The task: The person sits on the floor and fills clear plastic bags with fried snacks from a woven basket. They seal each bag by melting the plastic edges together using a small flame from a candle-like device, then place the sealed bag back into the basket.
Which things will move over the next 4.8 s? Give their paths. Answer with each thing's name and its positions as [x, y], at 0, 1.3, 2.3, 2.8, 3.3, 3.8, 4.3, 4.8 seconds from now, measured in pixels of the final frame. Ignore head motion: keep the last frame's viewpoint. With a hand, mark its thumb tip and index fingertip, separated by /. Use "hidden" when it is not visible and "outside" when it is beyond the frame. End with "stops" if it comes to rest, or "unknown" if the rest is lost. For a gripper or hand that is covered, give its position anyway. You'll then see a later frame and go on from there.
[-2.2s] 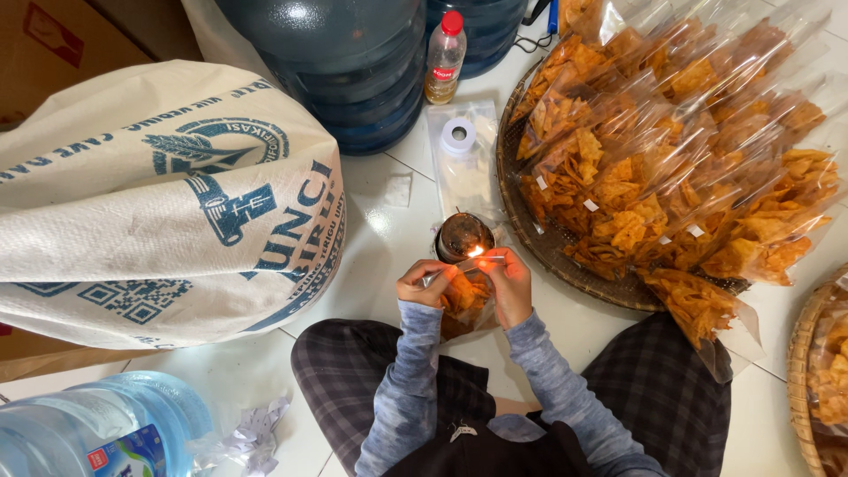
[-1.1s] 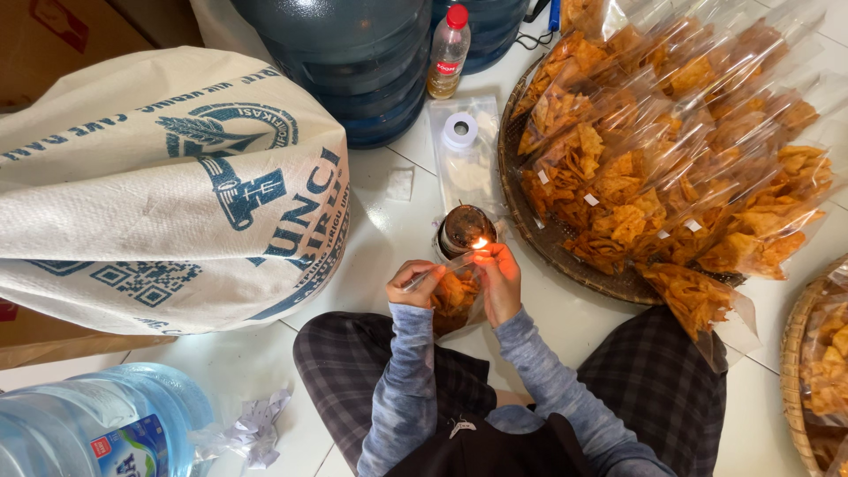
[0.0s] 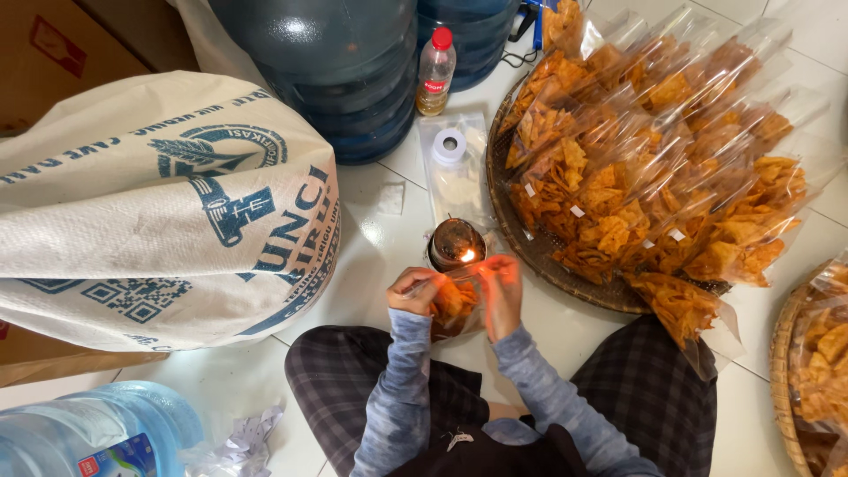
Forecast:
clear bag of fried chips: [454, 303] [481, 294] stops
left hand: [440, 280]/[436, 279] [464, 276]/[460, 271] [461, 263]/[458, 263] [459, 263]/[456, 265] [459, 264]/[456, 266] [462, 265]/[459, 266] [463, 266]/[462, 266] [453, 264]/[452, 263]
right hand: [484, 268]/[490, 262] [500, 260]/[496, 262] [509, 250]/[506, 251] [517, 252]/[511, 252] [523, 260]/[519, 261] [531, 270]/[524, 268] [534, 273]/[528, 274] [527, 269]/[521, 270]

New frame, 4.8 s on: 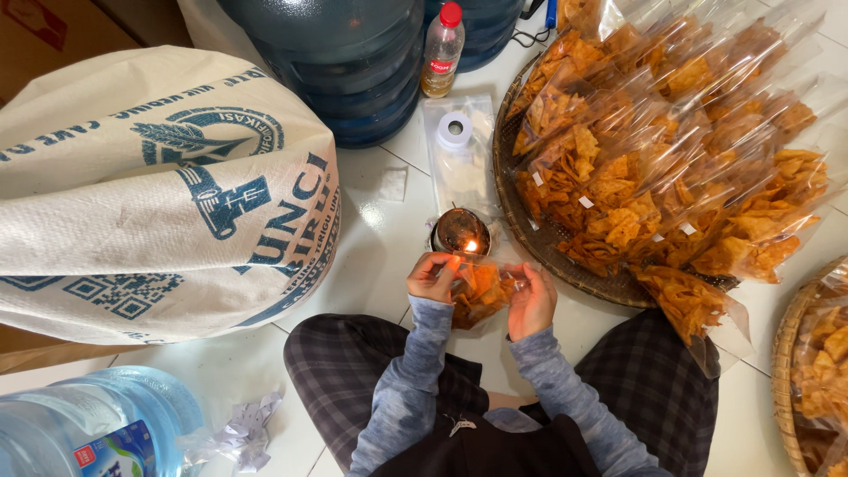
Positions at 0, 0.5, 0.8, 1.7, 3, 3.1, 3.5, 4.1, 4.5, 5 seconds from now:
clear bag of fried chips: [480, 293] [469, 293] [472, 303] [594, 301] hidden hidden hidden hidden hidden hidden
clear bag of fried chips: [686, 305] [686, 305] [686, 305] [686, 305] [686, 305] [686, 305] [698, 293] [533, 370] [507, 354] [523, 381]
left hand: [455, 260]/[454, 260] [445, 271]/[442, 269] [462, 284]/[462, 279] [482, 301]/[482, 287] [501, 316]/[499, 305] [500, 316]/[499, 304] [501, 319]/[499, 303] [506, 369]/[515, 309] [488, 347]/[500, 315] [492, 389]/[523, 348]
right hand: [531, 269]/[524, 270] [496, 279]/[506, 265] [465, 283]/[467, 274] [678, 331]/[664, 331] [699, 368]/[764, 342] [663, 370]/[725, 331] [692, 328]/[703, 326] [554, 351]/[565, 336] [581, 322]/[528, 289] [506, 349]/[490, 328]

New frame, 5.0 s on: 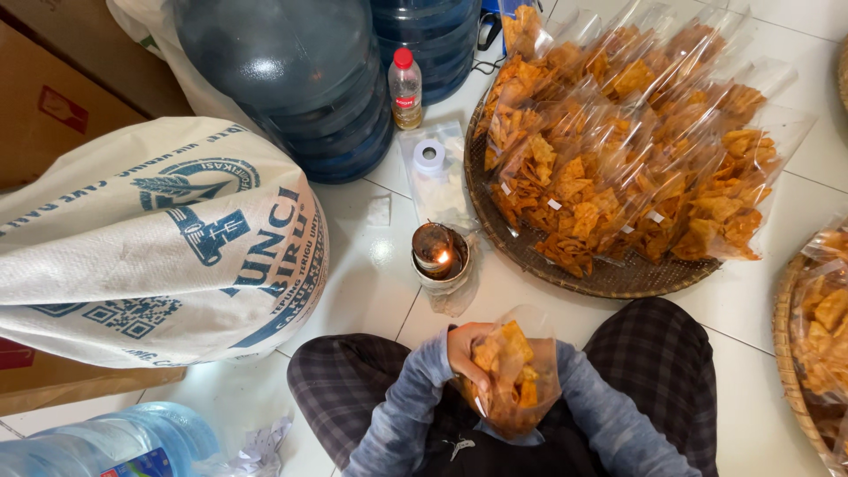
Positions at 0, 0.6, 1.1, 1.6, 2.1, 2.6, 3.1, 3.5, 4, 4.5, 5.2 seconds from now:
clear bag of fried chips: [509, 374] [506, 377] [487, 329] [476, 323] [462, 322] [454, 328] [455, 333] [462, 329] [466, 320] [471, 324] [479, 330]
left hand: [482, 385]/[510, 344] [479, 352]/[490, 309] [492, 359]/[474, 303] [481, 344]/[467, 300] [469, 323]/[460, 308] [462, 327]/[456, 302] [452, 318]/[456, 309] [452, 305]/[450, 305] [441, 302]/[443, 293] [429, 304]/[440, 304] [455, 291]/[458, 281]
right hand: [502, 351]/[487, 334] [527, 400]/[492, 353] [488, 356]/[496, 293] [488, 341]/[483, 302] [478, 322]/[472, 299] [471, 333]/[463, 315] [482, 318]/[472, 307] [499, 278]/[482, 288] [505, 277]/[496, 276] [504, 290]/[491, 288] [504, 295]/[493, 296]

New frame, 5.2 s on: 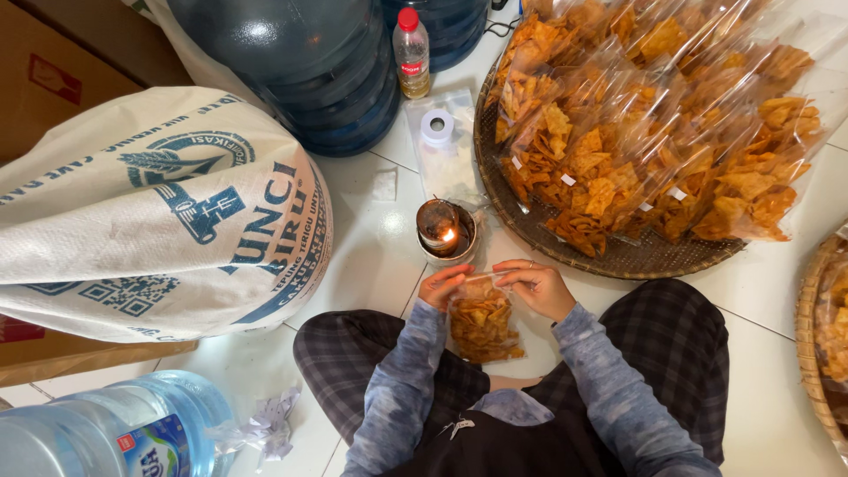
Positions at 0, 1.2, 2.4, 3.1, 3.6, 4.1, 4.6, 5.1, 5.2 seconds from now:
clear bag of fried chips: [482, 323] [478, 320] [453, 284] [453, 285] [450, 287] [446, 290] [438, 294] stops
left hand: [461, 278]/[465, 266] [467, 281]/[465, 275] [440, 251]/[438, 249] [438, 254]/[434, 251] [434, 257]/[430, 253] [427, 263]/[423, 259] [418, 269]/[414, 266] [411, 270]/[407, 267] [411, 270]/[407, 267]
right hand: [512, 283]/[500, 284] [481, 276]/[476, 272] [456, 244]/[458, 240] [457, 245]/[461, 242] [458, 245]/[460, 241] [455, 246]/[456, 244] [451, 250]/[450, 249] stops

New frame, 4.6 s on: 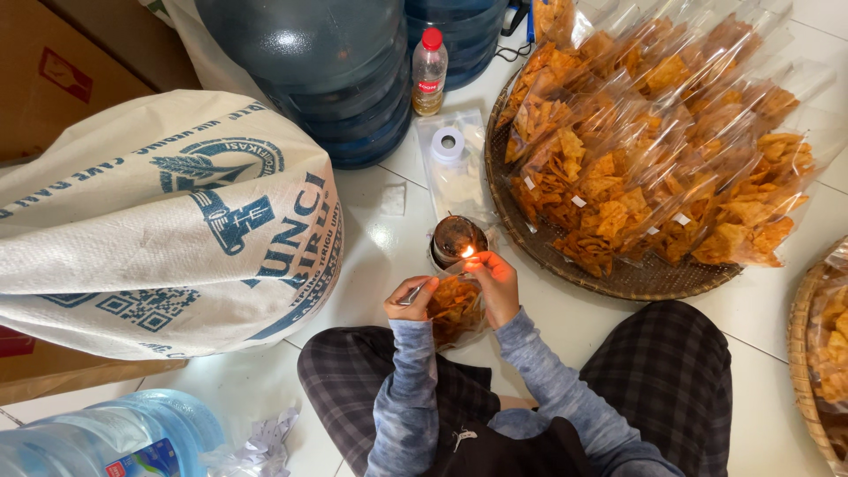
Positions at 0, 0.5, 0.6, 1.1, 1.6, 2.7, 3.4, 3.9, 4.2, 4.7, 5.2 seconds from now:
clear bag of fried chips: [454, 309] [449, 311] [450, 310] [468, 307] [468, 309] [448, 308] [475, 303] [478, 300] [484, 292] [484, 287] [489, 287]
left hand: [434, 282]/[430, 279] [427, 283]/[422, 280] [427, 283]/[422, 280] [452, 282]/[450, 280] [461, 286]/[461, 280] [425, 281]/[424, 278] [465, 285]/[465, 281] [462, 279]/[461, 276] [462, 271]/[459, 268] [458, 265]/[456, 262] [459, 266]/[456, 262]
right hand: [470, 264]/[468, 263] [469, 265]/[465, 267] [468, 266]/[466, 267] [490, 277]/[500, 257] [471, 288]/[474, 275] [472, 263]/[469, 261] [476, 283]/[483, 272] [497, 272]/[494, 265] [498, 256]/[494, 257] [500, 247]/[496, 250] [507, 245]/[502, 250]

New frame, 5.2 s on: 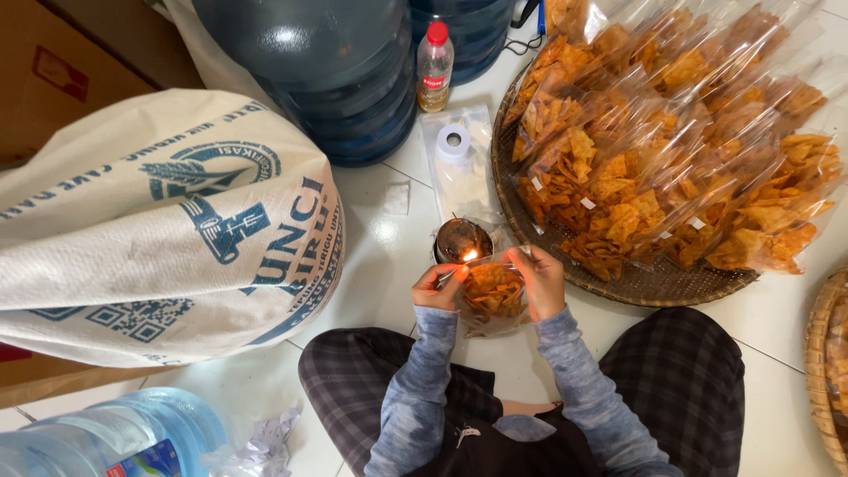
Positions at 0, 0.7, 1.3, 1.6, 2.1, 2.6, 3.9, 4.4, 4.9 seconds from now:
clear bag of fried chips: [493, 294] [490, 294] [493, 297] [494, 300] [496, 303] [484, 297] [553, 347] hidden hidden
left hand: [463, 271]/[459, 267] [460, 268]/[456, 266] [464, 266]/[460, 263] [465, 269]/[461, 266] [464, 269]/[463, 267] [444, 267]/[442, 266] [504, 305]/[491, 283] [513, 311]/[508, 300] [514, 316]/[503, 313]
right hand: [513, 252]/[507, 256] [523, 254]/[514, 259] [534, 260]/[525, 264] [539, 265]/[530, 269] [544, 270]/[536, 274] [526, 261]/[517, 263] [614, 339]/[606, 335] unknown

